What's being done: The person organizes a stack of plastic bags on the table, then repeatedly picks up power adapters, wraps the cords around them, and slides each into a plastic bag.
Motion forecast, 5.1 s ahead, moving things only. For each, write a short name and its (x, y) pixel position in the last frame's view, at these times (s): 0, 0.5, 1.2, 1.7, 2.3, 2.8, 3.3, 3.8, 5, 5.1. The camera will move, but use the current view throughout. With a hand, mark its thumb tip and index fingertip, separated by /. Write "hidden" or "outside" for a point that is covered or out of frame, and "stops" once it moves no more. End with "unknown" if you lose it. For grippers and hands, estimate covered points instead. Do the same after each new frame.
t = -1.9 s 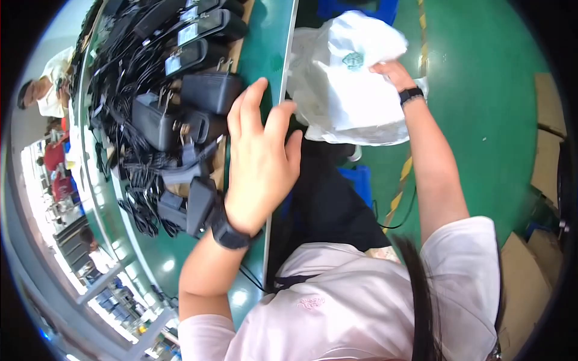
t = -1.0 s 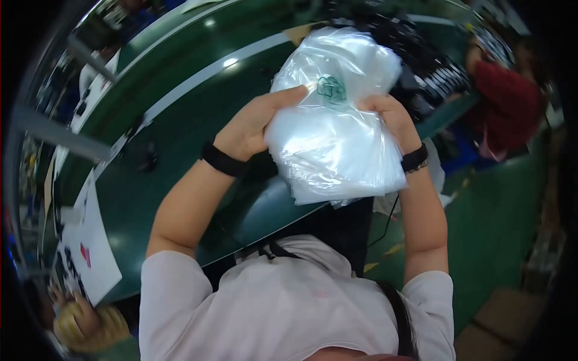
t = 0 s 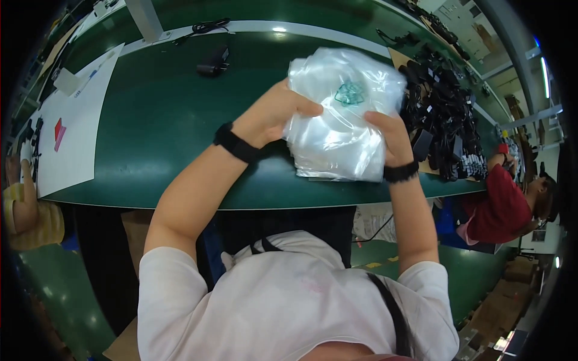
stack of clear plastic bags: (343, 116) (329, 111) (335, 100) (341, 95) (331, 93) (319, 76) (316, 104) (317, 107) (309, 98) (313, 92)
left hand: (325, 104)/(331, 83) (315, 91)/(315, 89) (319, 94)/(321, 75) (321, 93)/(325, 83) (286, 95)/(270, 68) (282, 81)/(292, 48) (300, 78)/(296, 56) (293, 82)/(297, 74) (254, 39)/(278, 57) (256, 41)/(261, 47)
right hand: (364, 111)/(355, 96) (352, 109)/(341, 107) (354, 105)/(355, 88) (363, 89)/(353, 64) (356, 94)/(348, 69) (365, 95)/(348, 60) (333, 98)/(311, 77) (330, 96)/(309, 81) (328, 82)/(308, 69) (331, 74)/(311, 61)

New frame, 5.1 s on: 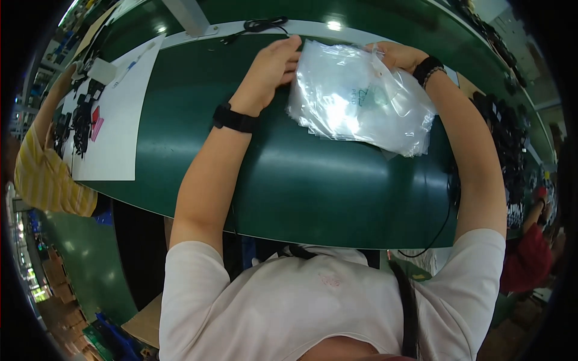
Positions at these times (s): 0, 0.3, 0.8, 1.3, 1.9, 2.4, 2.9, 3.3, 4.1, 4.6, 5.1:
stack of clear plastic bags: (359, 97) (359, 97) (358, 105) (362, 112) (353, 111) (362, 112) (365, 119) (370, 115) (370, 115) (370, 115) (365, 113)
black power adapter with cord: (252, 59) (252, 59) (258, 75) (338, 89) (313, 53) (336, 84) (320, 90) (310, 84) (309, 77) (330, 94) (340, 91)
left hand: (294, 39)/(301, 45) (286, 68)/(269, 45) (266, 64)/(255, 54) (334, 77)/(324, 54) (330, 55)/(294, 21) (342, 83)/(336, 50) (340, 113)/(333, 97) (336, 110)/(322, 94) (325, 75)/(309, 66) (327, 70)/(314, 61) (322, 160)/(308, 84)
right hand: (379, 78)/(358, 62) (381, 72)/(364, 57) (378, 80)/(360, 64) (356, 75)/(352, 70) (354, 68)/(352, 66) (352, 71)/(349, 69) (354, 86)/(340, 56) (373, 55)/(368, 35) (351, 111)/(343, 86) (351, 110)/(345, 87) (415, 59)/(414, 49)

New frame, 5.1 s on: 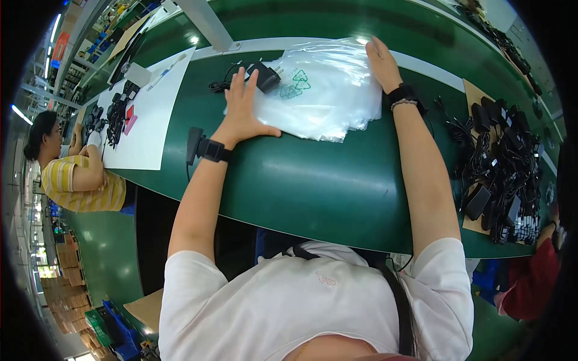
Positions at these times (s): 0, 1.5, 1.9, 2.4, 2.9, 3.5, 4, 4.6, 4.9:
stack of clear plastic bags: (312, 90) (315, 85) (319, 78) stops
single clear plastic bag: hidden hidden hidden (340, 67) (382, 83) (288, 61) (312, 108) (294, 109) (295, 105)
left hand: (279, 134)/(259, 72) (320, 114)/(313, 73) (327, 118)/(319, 77) (302, 92)/(289, 72) (356, 72)/(352, 55) (254, 69)/(266, 75) (270, 88)/(280, 96) (262, 87)/(271, 96) (262, 86)/(272, 95)
right hand: (367, 43)/(372, 37) (317, 52)/(317, 41) (327, 30)/(326, 10) unknown

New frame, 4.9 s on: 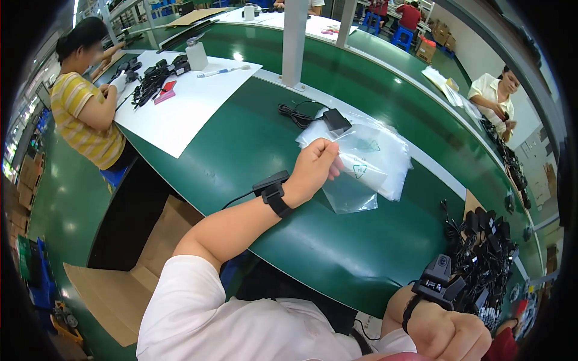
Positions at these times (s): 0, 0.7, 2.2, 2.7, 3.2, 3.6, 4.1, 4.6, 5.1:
single clear plastic bag: (354, 173) (362, 172) (356, 168) (358, 167) (355, 168) (357, 167) (352, 168) (352, 180) (344, 182)
left hand: (336, 144)/(338, 154) (338, 141)/(340, 151) (330, 135)/(334, 148) (327, 132)/(332, 144) (325, 131)/(330, 145) (327, 131)/(331, 144) (325, 131)/(328, 146) (321, 138)/(322, 153) (320, 133)/(323, 143)

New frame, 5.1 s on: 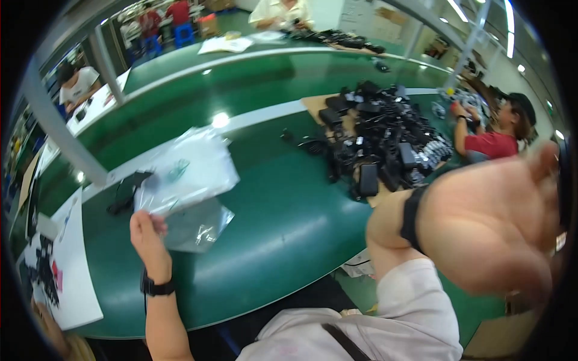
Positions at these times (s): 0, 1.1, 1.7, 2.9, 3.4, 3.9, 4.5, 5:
single clear plastic bag: (191, 221) (202, 195) (216, 208) (221, 296) (197, 250) (216, 242) (243, 244) (245, 247)
black power adapter with cord: (368, 179) (368, 179) (368, 179) (231, 224) (149, 192) (184, 199) (207, 205) (192, 212)
left hand: (142, 211)/(152, 213) (150, 208)/(138, 207) (223, 222)/(218, 223) (218, 224)/(240, 227) (129, 194)/(149, 182) (184, 200)/(176, 187) (216, 206)/(203, 199) (219, 214)/(190, 206)
right hand: (522, 209)/(548, 147) (229, 181)/(237, 184) (221, 207)/(227, 196) (242, 234)/(227, 225) (238, 230)/(208, 221) (244, 155)/(238, 158) (228, 194)/(216, 175) (229, 229)/(202, 188)

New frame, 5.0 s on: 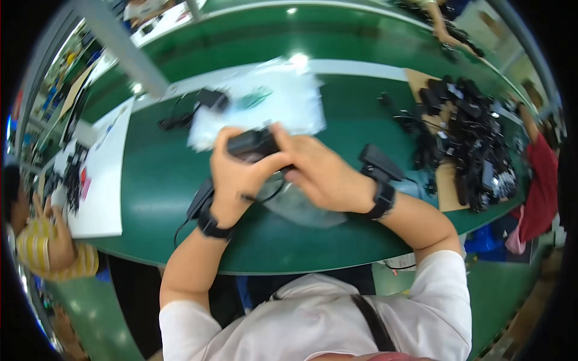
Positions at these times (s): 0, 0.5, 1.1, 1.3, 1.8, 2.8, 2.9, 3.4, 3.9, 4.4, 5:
single clear plastic bag: (303, 200) (248, 136) (291, 181) (296, 181) (304, 207) (284, 196) (289, 207) (290, 223) (287, 204) (299, 193) (312, 168)
black power adapter with cord: (255, 146) (261, 178) (241, 161) (232, 145) (250, 145) (220, 136) (229, 141) (237, 141) (239, 136) (265, 137) (292, 125)
left hand: (286, 155)/(253, 138) (280, 173)/(250, 168) (277, 163)/(228, 139) (276, 153)/(231, 133) (276, 153)/(247, 132) (240, 125)/(216, 113) (242, 132)/(227, 119) (255, 145)/(239, 123) (272, 145)/(238, 122) (298, 160)/(255, 116) (286, 147)/(280, 117)
right hand: (292, 175)/(277, 122) (317, 115)/(295, 138) (316, 121)/(280, 135) (302, 158)/(298, 104) (294, 169)/(285, 126) (301, 157)/(293, 139) (294, 166)/(288, 140) (322, 185)/(314, 163) (305, 126)/(279, 130) (292, 152)/(294, 107) (309, 130)/(295, 114)

